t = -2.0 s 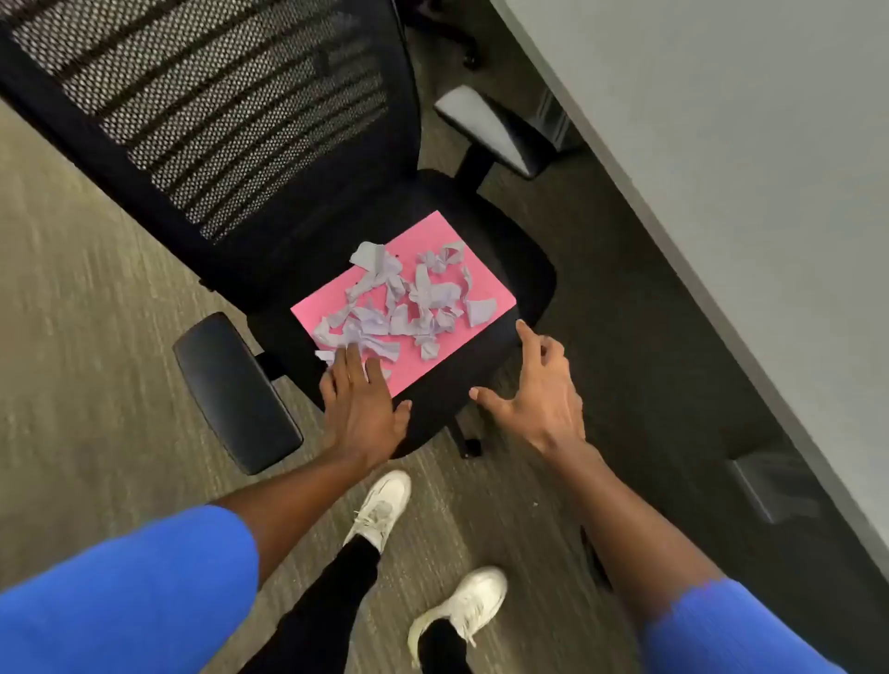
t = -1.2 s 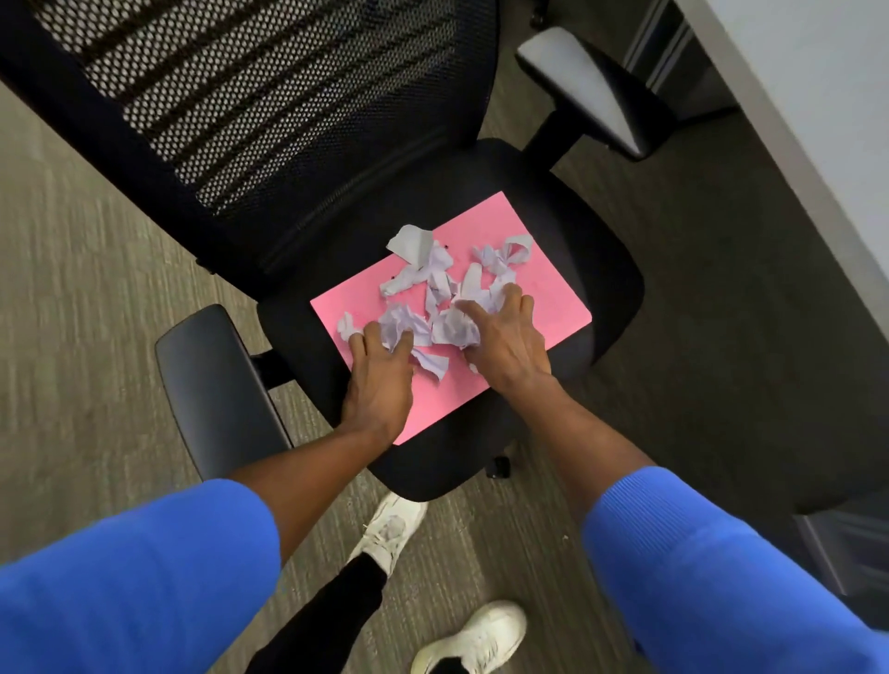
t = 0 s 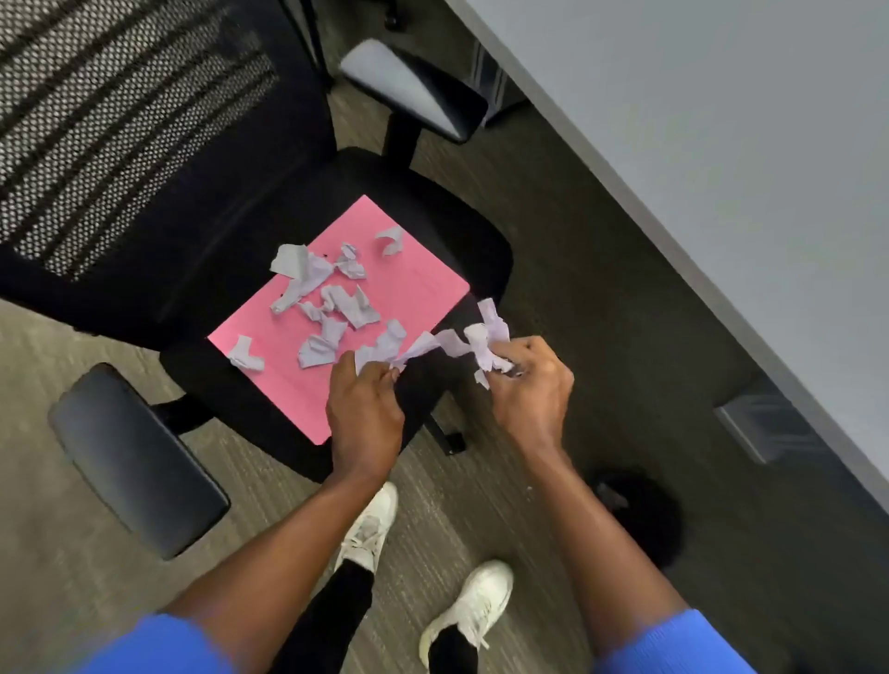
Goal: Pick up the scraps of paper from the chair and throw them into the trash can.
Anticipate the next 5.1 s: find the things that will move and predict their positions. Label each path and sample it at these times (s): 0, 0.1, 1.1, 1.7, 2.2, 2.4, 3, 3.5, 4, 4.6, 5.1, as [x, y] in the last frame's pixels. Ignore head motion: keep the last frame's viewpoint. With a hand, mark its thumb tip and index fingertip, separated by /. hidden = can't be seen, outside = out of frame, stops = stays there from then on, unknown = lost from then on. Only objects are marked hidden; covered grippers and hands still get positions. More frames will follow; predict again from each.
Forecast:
bunch of white paper scraps: [381, 350] [430, 371] [637, 515] [631, 505] [624, 502] stops
bunch of white paper scraps: [483, 342] [520, 374] [677, 552] hidden hidden hidden hidden hidden hidden hidden hidden
small bunch of white paper scraps: [246, 354] [246, 354] [246, 354] [246, 354] [246, 354] [246, 354] [246, 354] [294, 335] [303, 358] [469, 448] [612, 529]
small bunch of white paper scraps: [350, 304] [350, 304] [350, 304] [350, 304] [350, 304] [350, 304] [350, 304] [336, 292] [398, 330] [547, 470] [650, 558]
left hand: [384, 374]/[388, 382] [428, 399]/[432, 403] [637, 523]/[628, 520] [645, 529]/[644, 529] [600, 519]/[596, 521] [547, 466]/[540, 475] [359, 346]/[246, 329] [321, 345]/[305, 317] [292, 366]/[297, 351] [464, 444]/[470, 440] [609, 517]/[609, 514]
right hand: [491, 370]/[486, 347] [524, 408]/[524, 383] [666, 560]/[670, 557] [662, 548]/[666, 537] [628, 508]/[636, 493] [584, 465]/[604, 445] [389, 362]/[402, 295] [347, 328]/[315, 301] [395, 336]/[390, 324] [544, 475]/[541, 464] [641, 559]/[644, 556]

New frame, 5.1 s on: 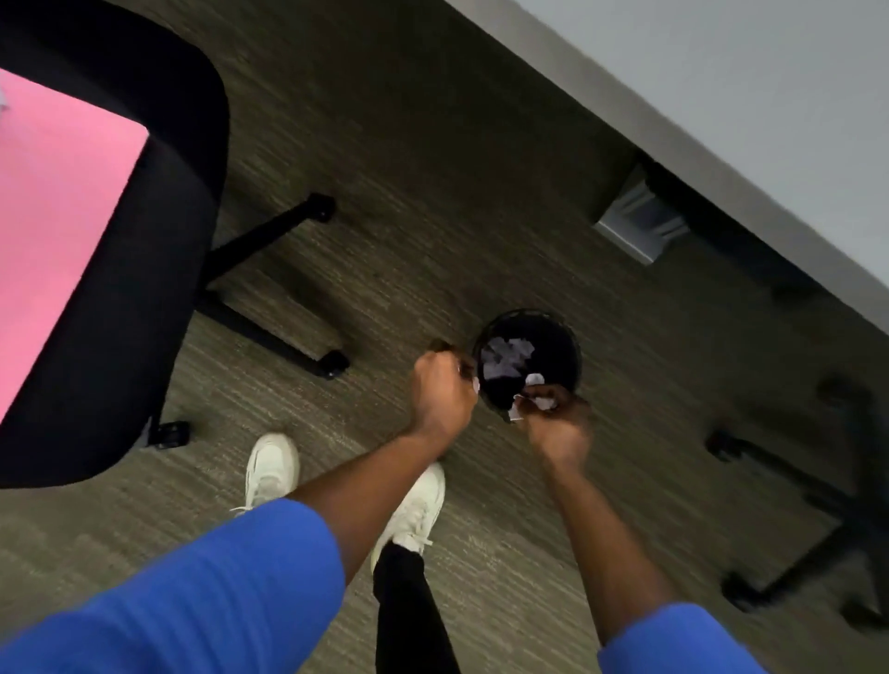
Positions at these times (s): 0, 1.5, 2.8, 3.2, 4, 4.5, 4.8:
bunch of white paper scraps: outside outside outside outside outside outside [27, 260]
small bunch of crumpled paper scraps: outside outside outside [8, 199] outside outside [195, 309]
left hand: [467, 373]/[469, 369] [91, 284]/[72, 295] outside outside outside outside [31, 282]/[30, 260]
right hand: [521, 402]/[524, 398] [287, 291]/[310, 236] outside outside outside outside [173, 324]/[172, 310]

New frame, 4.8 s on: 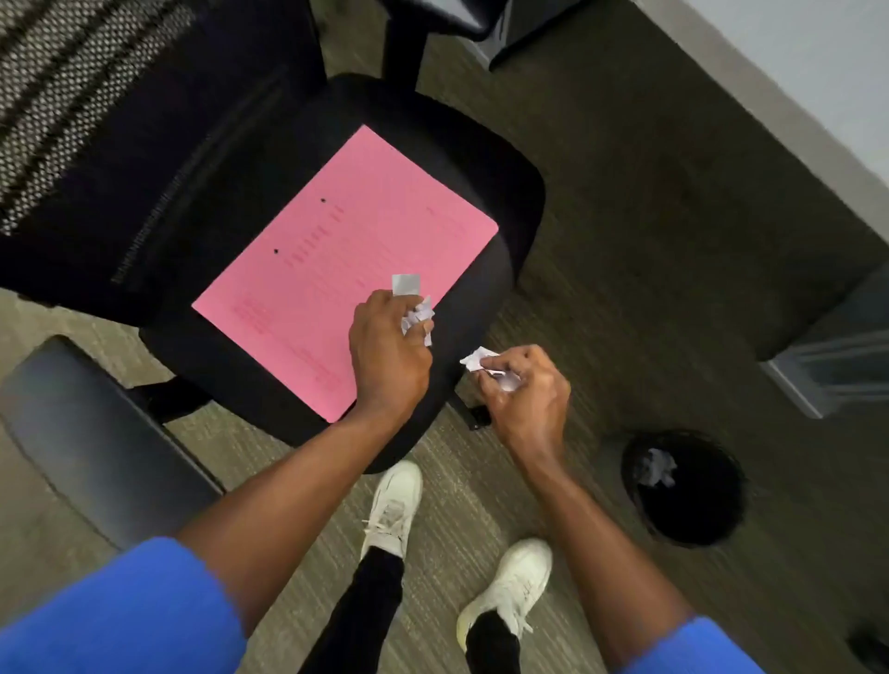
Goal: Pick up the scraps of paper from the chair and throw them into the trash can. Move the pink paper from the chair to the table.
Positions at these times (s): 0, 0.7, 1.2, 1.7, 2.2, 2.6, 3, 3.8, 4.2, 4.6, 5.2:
pink paper folder: [346, 270] [346, 270] [346, 270] [346, 270] [346, 270] [346, 270] [346, 270] [378, 296] [415, 344] [483, 366] outside
bunch of white paper scraps: [414, 306] [717, 467] [726, 492] hidden hidden hidden hidden hidden hidden hidden hidden
small bunch of crumpled paper scraps: [489, 367] [746, 504] [735, 512] hidden hidden hidden hidden hidden hidden hidden hidden
left hand: [419, 324]/[417, 307] [692, 473]/[689, 461] [724, 504]/[700, 487] [702, 503]/[687, 508] [648, 479]/[636, 482] [560, 415]/[547, 427] [394, 264]/[387, 276] [302, 283]/[267, 274] [312, 310]/[290, 309] [366, 338]/[338, 328] [870, 344]/[838, 257]
right hand: [481, 377]/[484, 366] [715, 495]/[721, 493] [717, 507]/[724, 504] [716, 514]/[723, 501] [670, 487]/[678, 473] [591, 415]/[603, 400] [452, 356]/[465, 344] [412, 373]/[444, 347] [461, 429]/[505, 382] [570, 481]/[627, 411] outside

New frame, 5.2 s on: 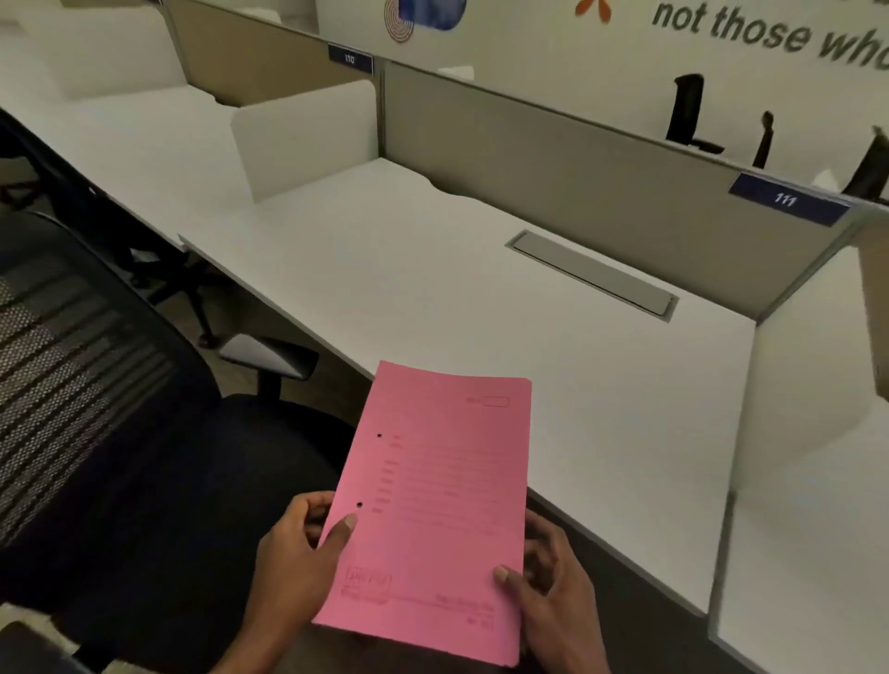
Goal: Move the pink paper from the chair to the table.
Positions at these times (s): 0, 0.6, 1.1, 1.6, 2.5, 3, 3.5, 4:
pink paper folder: [435, 507] [463, 450] [421, 370] [430, 323] [476, 267] [473, 241] [476, 229] [477, 228]
left hand: [354, 513]/[341, 494] [375, 469]/[371, 430] [342, 375]/[343, 344] [365, 330]/[364, 304] [426, 267]/[430, 254] [430, 239]/[430, 231] [447, 230]/[434, 221] [449, 231]/[435, 222]
right hand: [493, 570]/[517, 516] [520, 507]/[551, 462] [456, 416]/[494, 387] [464, 358]/[490, 330] [501, 299]/[513, 274] [493, 267]/[505, 251] [486, 252]/[493, 247] [488, 250]/[497, 247]

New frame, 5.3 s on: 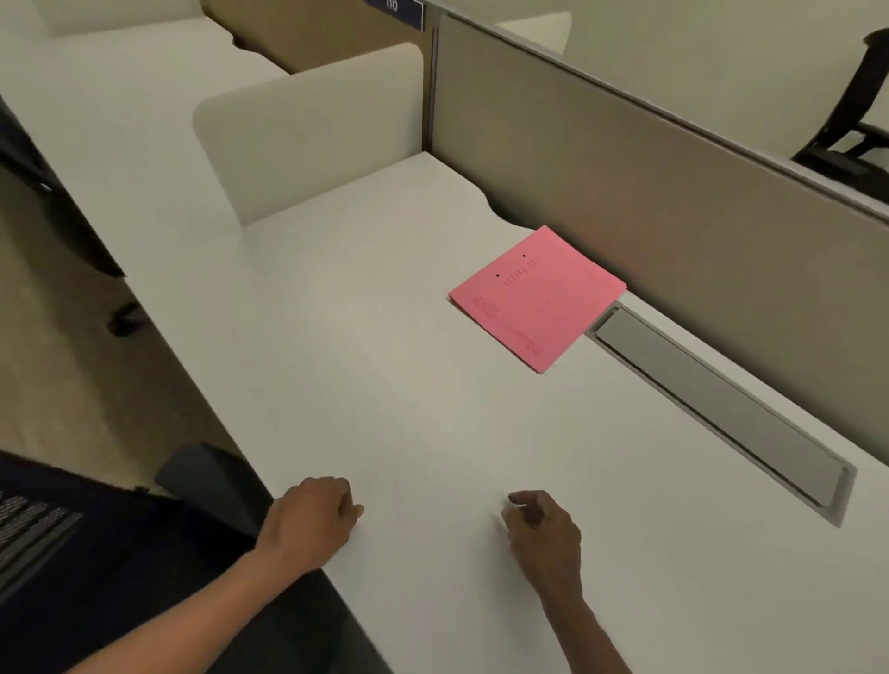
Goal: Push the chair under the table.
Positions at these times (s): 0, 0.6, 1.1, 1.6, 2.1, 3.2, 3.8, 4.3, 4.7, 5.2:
black mesh-back office chair: [139, 570] [139, 570] [139, 570] [139, 570] [139, 570] [62, 640] outside outside outside outside
left hand: [364, 499]/[345, 515] outside outside outside outside outside outside outside unknown
right hand: [509, 510]/[508, 501] outside outside outside outside outside outside unknown

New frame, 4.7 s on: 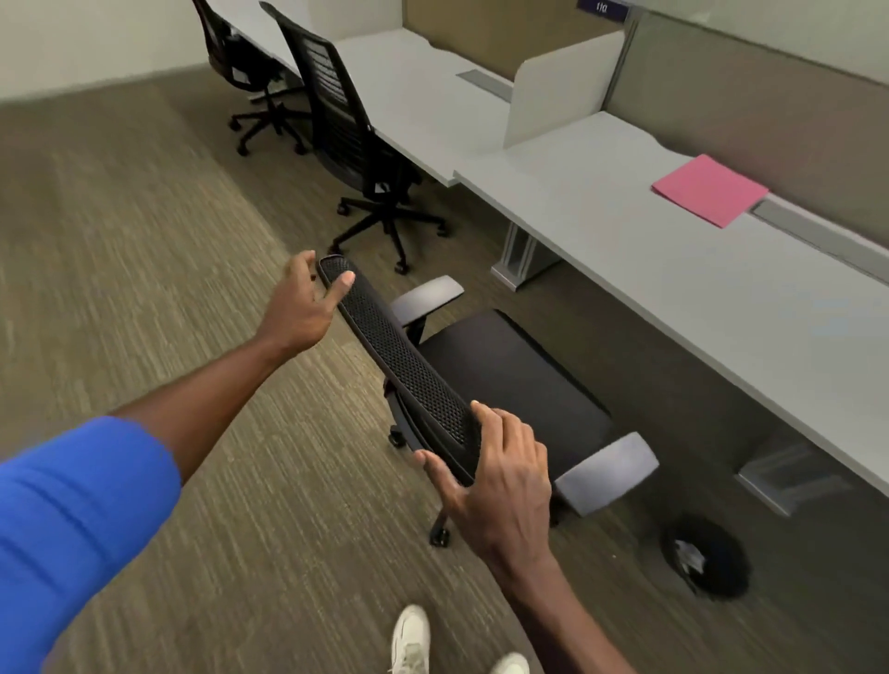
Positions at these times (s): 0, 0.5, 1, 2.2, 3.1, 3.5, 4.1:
black mesh-back office chair: [458, 396] [472, 409] [496, 413] [579, 402] [612, 368] [618, 357] [628, 348]
left hand: [352, 274]/[319, 261] [398, 314]/[381, 302] [422, 314]/[410, 322] [538, 283]/[525, 293] [599, 234]/[586, 248] [615, 218]/[598, 233] [624, 211]/[605, 228]
right hand: [424, 449]/[478, 406] [486, 460]/[531, 433] [528, 473]/[568, 450] [661, 419]/[692, 404] [746, 351]/[756, 343] [723, 324]/[769, 313] [733, 309]/[769, 311]

